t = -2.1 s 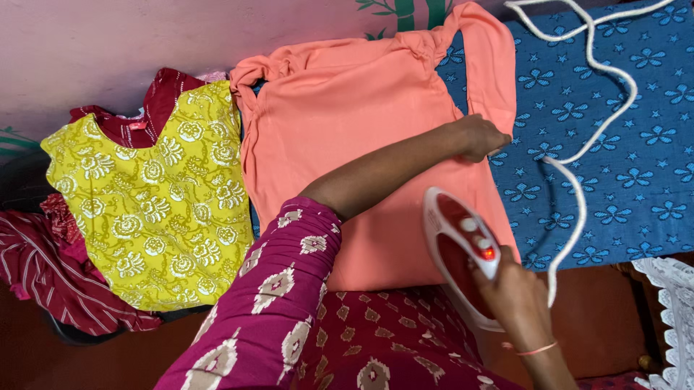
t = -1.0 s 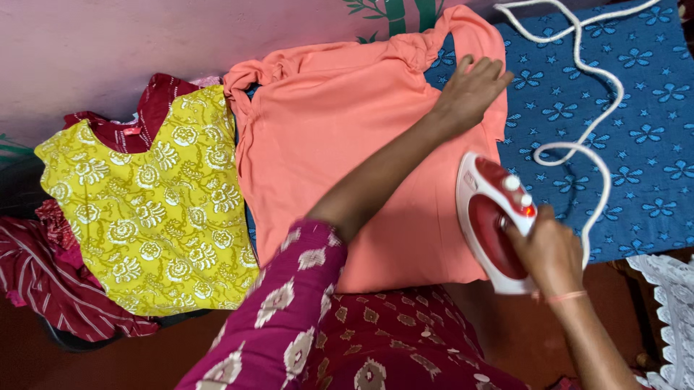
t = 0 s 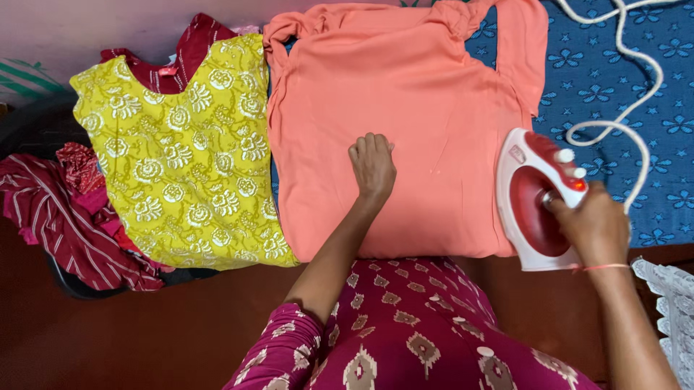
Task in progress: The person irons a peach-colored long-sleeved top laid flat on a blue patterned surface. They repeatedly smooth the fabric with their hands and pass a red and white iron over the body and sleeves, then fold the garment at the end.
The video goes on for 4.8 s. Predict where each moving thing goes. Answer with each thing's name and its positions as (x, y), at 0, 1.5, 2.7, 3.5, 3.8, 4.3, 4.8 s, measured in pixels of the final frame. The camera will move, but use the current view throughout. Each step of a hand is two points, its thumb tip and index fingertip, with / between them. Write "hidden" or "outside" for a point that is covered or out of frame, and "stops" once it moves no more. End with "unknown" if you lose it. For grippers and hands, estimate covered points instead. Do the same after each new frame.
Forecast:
red and white iron: (540, 199) (523, 179) (459, 181) (457, 151) (479, 205) (501, 217) (509, 162)
left hand: (392, 144)/(384, 142) (376, 146)/(373, 146) (373, 145)/(371, 146) (378, 144)/(374, 142) (337, 167)/(327, 158) (302, 196)/(286, 185) (301, 198)/(284, 187)
right hand: (546, 200)/(584, 196) (532, 179)/(553, 160) (464, 177)/(490, 160) (459, 148)/(488, 136) (482, 213)/(518, 202) (512, 223)/(540, 215) (525, 164)/(531, 158)

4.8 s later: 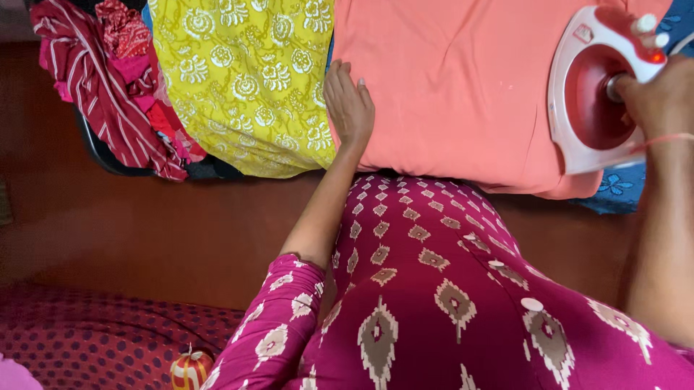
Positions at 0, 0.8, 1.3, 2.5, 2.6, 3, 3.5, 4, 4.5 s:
red and white iron: (602, 89) (630, 162) (593, 34) (523, 159) (512, 144) (576, 102) (594, 146) (598, 70) (523, 107)
left hand: (361, 84)/(347, 66) (369, 82)/(353, 66) (371, 79)/(354, 63) (367, 68)/(351, 49) (367, 69)/(351, 50) (363, 72)/(346, 53) (394, 89)/(381, 77) (476, 152)/(471, 128) (445, 156)/(442, 150)
right hand: (622, 92)/(629, 88) (647, 161)/(689, 149) (607, 21)/(642, 3) (542, 173)/(567, 153) (529, 157)/(559, 145) (583, 100)/(633, 89) (609, 150)/(646, 137) (612, 66)/(655, 47) (535, 109)/(570, 105)

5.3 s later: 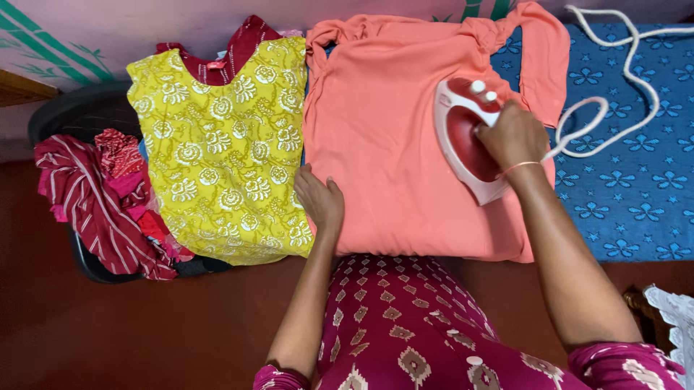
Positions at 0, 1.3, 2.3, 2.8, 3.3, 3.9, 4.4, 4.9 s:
red and white iron: (473, 138) (451, 206) (376, 169) (371, 220) (438, 170) (478, 195) (508, 144) (486, 183)
peach long-sleeved top: (421, 141) (421, 141) (423, 124) (426, 123) (426, 123) (426, 123) (437, 124) (431, 124)
left hand: (330, 180)/(308, 165) (322, 165)/(317, 161) (324, 213)/(316, 214) (296, 208)/(293, 205) (343, 148)/(331, 135) (325, 111)/(316, 107) (321, 109)/(313, 106) (317, 107)/(307, 104)
right hand: (480, 132)/(505, 120) (470, 210)/(478, 186) (383, 160)/(396, 148) (391, 228)/(393, 209) (442, 166)/(469, 150) (490, 194)/(513, 180) (516, 139)/(546, 121) (494, 179)/(520, 167)

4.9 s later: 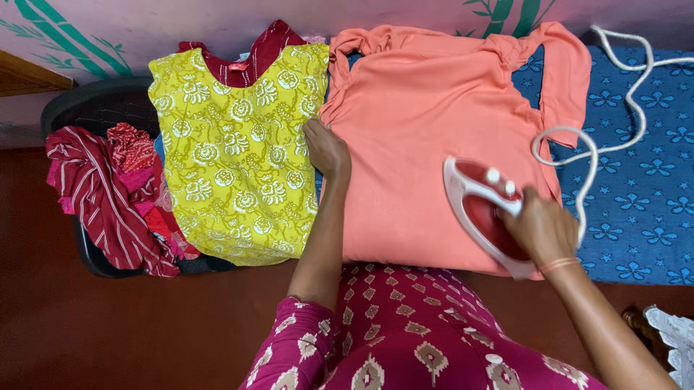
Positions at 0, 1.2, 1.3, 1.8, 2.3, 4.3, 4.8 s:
red and white iron: (490, 214) (645, 180) (664, 154) (639, 161) (629, 189) stops
peach long-sleeved top: (439, 152) (451, 164) (451, 164) (451, 164) (451, 164) (474, 131) (469, 148)
left hand: (328, 128)/(319, 124) (448, 196)/(438, 168) (448, 197)/(438, 168) (433, 187)/(428, 164) (364, 168)/(339, 151) (381, 67)/(364, 55) (443, 106)/(428, 79)
right hand: (498, 211)/(524, 201) (666, 190)/(667, 194) (688, 170)/(676, 176) (667, 180)/(682, 188) (577, 206)/(588, 220) unknown

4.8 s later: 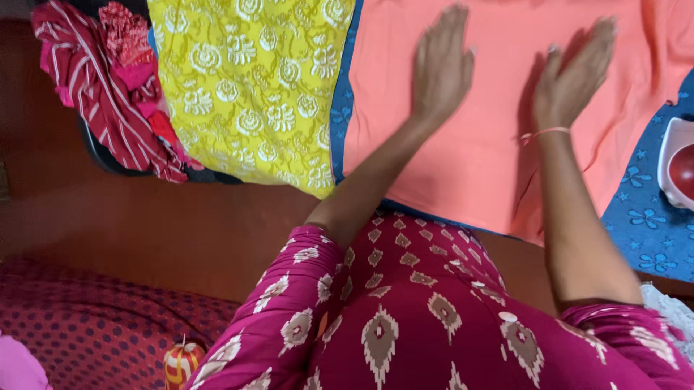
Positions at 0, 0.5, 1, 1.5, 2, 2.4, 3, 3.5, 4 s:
red and white iron: (680, 165) (680, 165) (680, 165) (680, 165) (680, 165) (680, 165) (658, 173) (523, 184) (476, 111)
peach long-sleeved top: (499, 81) (499, 81) (499, 81) (499, 81) (485, 153) (483, 159) (455, 144) stops
left hand: (470, 47)/(457, 9) (426, 123)/(412, 89) (388, 149)/(371, 122) (348, 172)/(325, 152) (329, 162)/(324, 167) (326, 177)/(312, 168) (361, 158)/(348, 138) (378, 133)/(365, 104) (387, 131)/(376, 101)
right hand: (554, 55)/(606, 26) (557, 140)/(609, 120) (600, 214)/(623, 210) (616, 219)/(629, 220) (603, 236)/(614, 241) (617, 236)/(628, 240) (654, 204)/(638, 193) (527, 202)/(555, 187) (475, 118)/(506, 99)

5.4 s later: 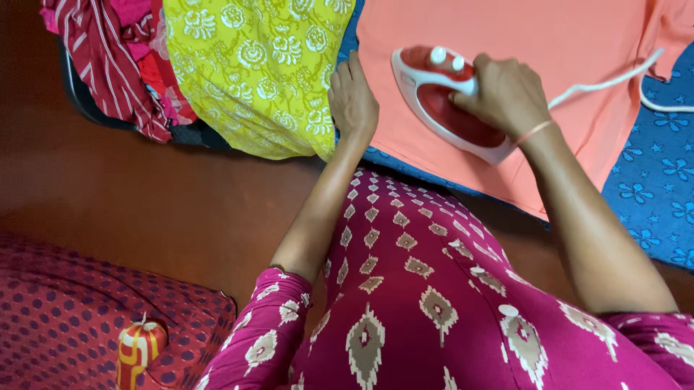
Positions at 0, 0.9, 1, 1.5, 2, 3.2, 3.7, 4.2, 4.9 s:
red and white iron: (451, 102) (419, 134) (420, 127) (435, 111) (459, 120) (457, 112) (438, 113) (432, 88) (412, 39)
peach long-sleeved top: (510, 65) (491, 48) (494, 38) (504, 15) (513, 26) (506, 28) (499, 20) (504, 15) (504, 15)
left hand: (360, 89)/(352, 55) (350, 106)/(344, 100) (347, 107)/(343, 104) (382, 44)/(363, 25) (392, 16)/(381, 23) (373, 102)/(350, 105) (335, 93)/(338, 90) (355, 40)/(359, 29) (345, 25)/(351, 10)
right hand: (457, 97)/(480, 78) (428, 138)/(451, 116) (429, 126)/(454, 109) (446, 110)/(468, 92) (471, 113)/(496, 101) (463, 106)/(491, 93) (446, 108)/(470, 90) (439, 79)/(461, 69) (417, 27)/(439, 18)

